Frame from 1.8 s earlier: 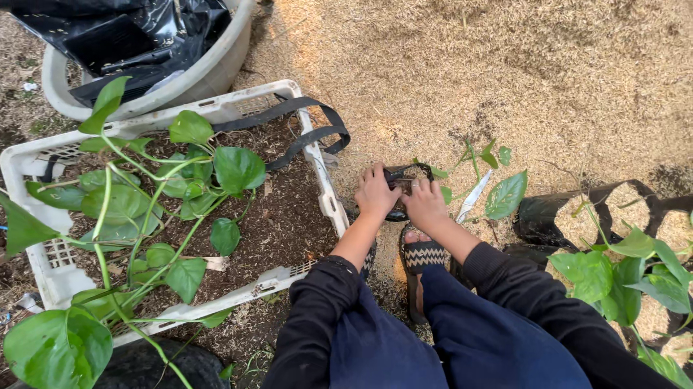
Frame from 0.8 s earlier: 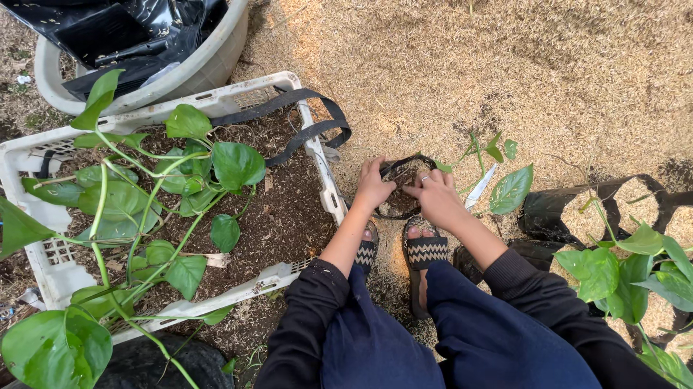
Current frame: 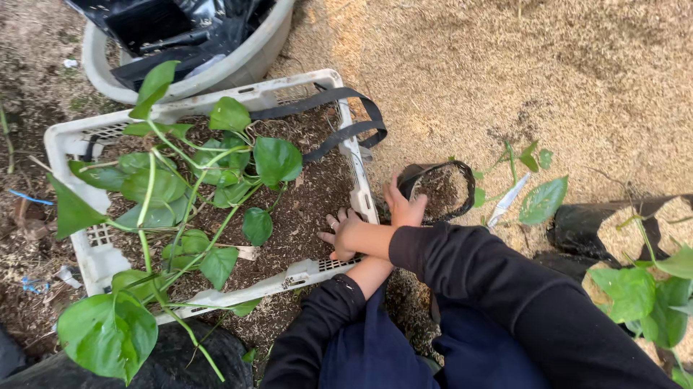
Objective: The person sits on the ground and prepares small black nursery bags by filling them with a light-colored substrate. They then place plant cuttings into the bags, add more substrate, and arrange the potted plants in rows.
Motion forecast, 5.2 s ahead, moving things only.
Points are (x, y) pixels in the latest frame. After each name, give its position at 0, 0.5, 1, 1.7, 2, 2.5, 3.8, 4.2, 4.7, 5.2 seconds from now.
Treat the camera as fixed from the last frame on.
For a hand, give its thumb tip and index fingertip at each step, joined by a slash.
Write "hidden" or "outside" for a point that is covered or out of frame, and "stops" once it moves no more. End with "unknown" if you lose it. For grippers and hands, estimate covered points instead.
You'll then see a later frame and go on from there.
black plastic nursery bag: (439, 191) (438, 192) (439, 190) (439, 189) (434, 194) (431, 196) (428, 198) (425, 198) (430, 198) (432, 198)
left hand: (422, 193)/(390, 170) (419, 198)/(391, 177) (412, 192)/(389, 175) (410, 190)/(404, 176) (406, 182)/(404, 172) (417, 184)/(401, 166) (422, 196)/(399, 170) (415, 199)/(399, 168) (414, 174)/(417, 169) (422, 185)/(416, 156)
right hand: (333, 260)/(319, 233) (334, 247)/(323, 233) (280, 247)/(267, 208) (339, 186)/(336, 186) (427, 177)/(423, 170) (436, 201)/(425, 186) (440, 212)/(429, 200) (441, 210)/(429, 203) (440, 203)/(445, 193) (442, 205)/(427, 200)

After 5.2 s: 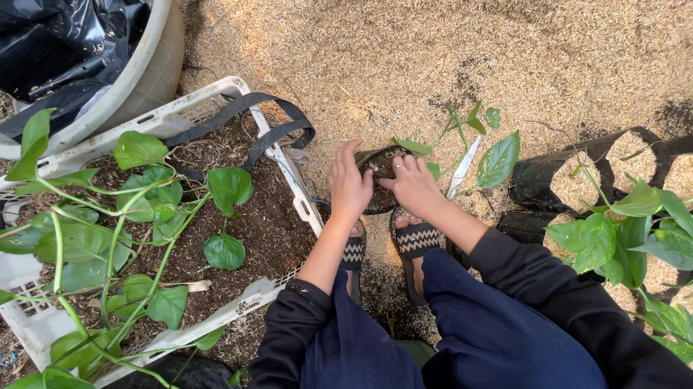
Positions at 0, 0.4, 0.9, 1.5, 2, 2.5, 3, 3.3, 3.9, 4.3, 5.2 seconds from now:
two-leaf pothos cutting: (427, 149) (427, 149) (427, 149) (427, 149) (435, 137) (453, 188) (427, 183) (425, 182) (422, 184) (425, 184) (408, 156)
left hand: (370, 169)/(356, 140) (373, 179)/(375, 145) (380, 188)/(374, 148) (350, 151)/(354, 148) (345, 152)/(349, 150) (358, 168)/(352, 153) (379, 189)/(393, 160) (388, 197)/(400, 182) (410, 198)/(415, 190) (382, 172)/(382, 162) (393, 178)/(398, 162)
right hand: (396, 183)/(382, 181) (397, 189)/(389, 185) (395, 184)/(391, 183) (450, 131)/(457, 131) (466, 108)/(467, 105) (412, 184)/(404, 178) (379, 183)/(371, 171) (372, 166)/(380, 165) (426, 135)/(414, 137) (438, 199)/(433, 172) (416, 201)/(407, 200)

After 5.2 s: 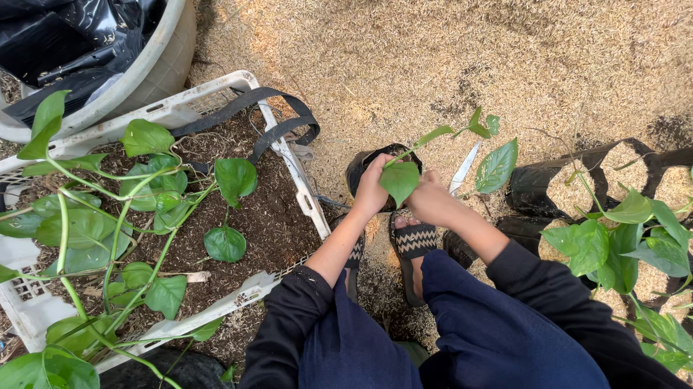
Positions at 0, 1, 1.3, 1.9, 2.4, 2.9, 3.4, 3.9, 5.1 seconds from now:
black plastic nursery bag: (383, 176) (381, 175) (383, 180) (386, 178) (387, 174) (387, 174) (388, 182) (389, 182) (377, 190)
two-leaf pothos cutting: (409, 158) (427, 189) (422, 180) stops
left hand: (393, 180)/(398, 165) (394, 202)/(400, 181) (366, 185)/(371, 169) (368, 196)/(375, 172) (382, 197)/(394, 171) (375, 211)/(399, 186) (369, 183)/(377, 171) (370, 165)/(368, 164) (357, 207)/(333, 196)
right hand: (414, 205)/(405, 203) (391, 188)/(379, 165) (402, 185)/(385, 169) (412, 175)/(400, 163) (393, 37)/outside (372, 99)/(374, 65) (395, 168)/(393, 137) (396, 183)/(380, 170) (372, 154)/(352, 136)

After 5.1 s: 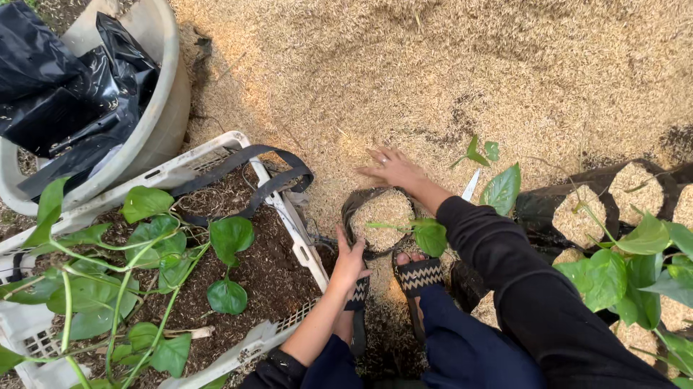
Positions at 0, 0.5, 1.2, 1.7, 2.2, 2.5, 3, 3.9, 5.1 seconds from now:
black plastic nursery bag: (380, 221) (384, 215) (383, 212) (390, 203) (387, 198) (389, 198) (386, 200) (383, 207) (379, 214)
left hand: (361, 241)/(337, 229) (368, 244)/(339, 220) (368, 242)/(338, 214) (373, 226)/(341, 203) (374, 222)/(343, 200) (374, 224)/(344, 202) (371, 223)/(343, 200) (365, 231)/(340, 208) (383, 234)/(392, 216)
right hand: (372, 186)/(351, 170) (417, 168)/(409, 160) (391, 242)/(376, 230) (366, 144)/(356, 139) (364, 156)/(342, 153) (370, 136)/(370, 117) (382, 211)/(374, 196) (390, 238)/(376, 231) (414, 199)/(408, 191)

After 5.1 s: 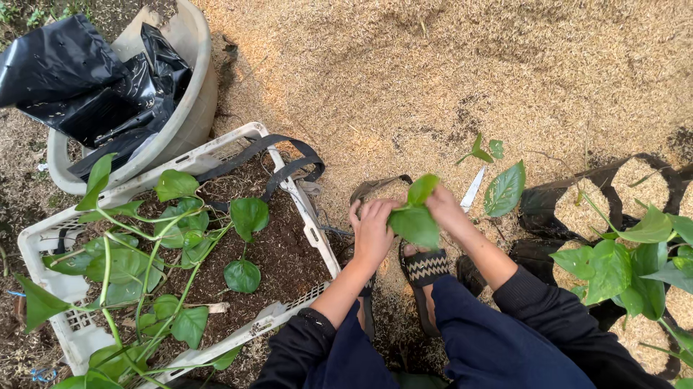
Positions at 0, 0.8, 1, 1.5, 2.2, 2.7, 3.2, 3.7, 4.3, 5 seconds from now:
black plastic nursery bag: (386, 205) (391, 193) (391, 196) (388, 200) stops
two-leaf pothos cutting: (415, 212) (411, 228) (408, 233) (408, 241) (417, 218) (417, 218) (417, 218) (417, 218) (425, 223) (433, 218)
left hand: (390, 224)/(398, 206) (401, 212)/(410, 203) (398, 213)/(408, 205) (395, 225)/(404, 215) (371, 216)/(375, 195) (364, 210)/(355, 183) (375, 215)/(351, 188) (375, 210)/(348, 186) (363, 196)/(352, 192) (360, 205)/(351, 213)
right hand: (420, 191)/(414, 186) (428, 172)/(426, 159) (413, 191)/(403, 171) (403, 193)/(389, 183) (411, 190)/(414, 171) (393, 207)/(413, 177) (391, 199)/(414, 168) (379, 233)/(379, 185) (411, 194)/(407, 195) (405, 185)/(404, 187)

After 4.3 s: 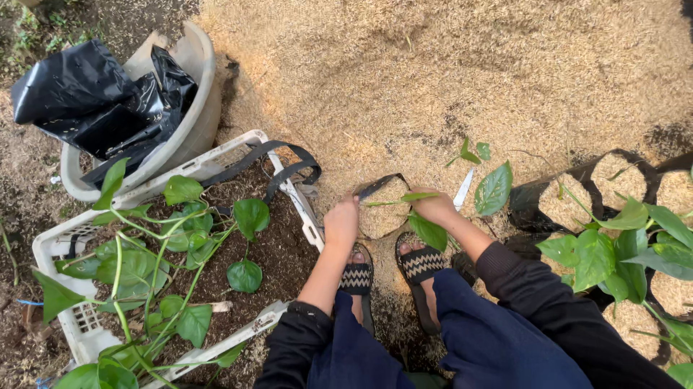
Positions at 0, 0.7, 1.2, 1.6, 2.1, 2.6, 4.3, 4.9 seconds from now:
black plastic nursery bag: (382, 206) (380, 205) (458, 182) (641, 365) outside outside outside outside
two-leaf pothos cutting: (415, 211) (418, 206) (605, 240) outside outside outside outside outside
left hand: (359, 199)/(349, 196) (357, 207)/(348, 216) (437, 193)/(410, 199) (618, 381)/(571, 357) outside outside/(675, 321) (338, 205)/(344, 192) (340, 207)/(345, 193)
right hand: (405, 195)/(402, 197) (399, 187)/(398, 190) (503, 167)/(503, 184) outside outside outside outside outside

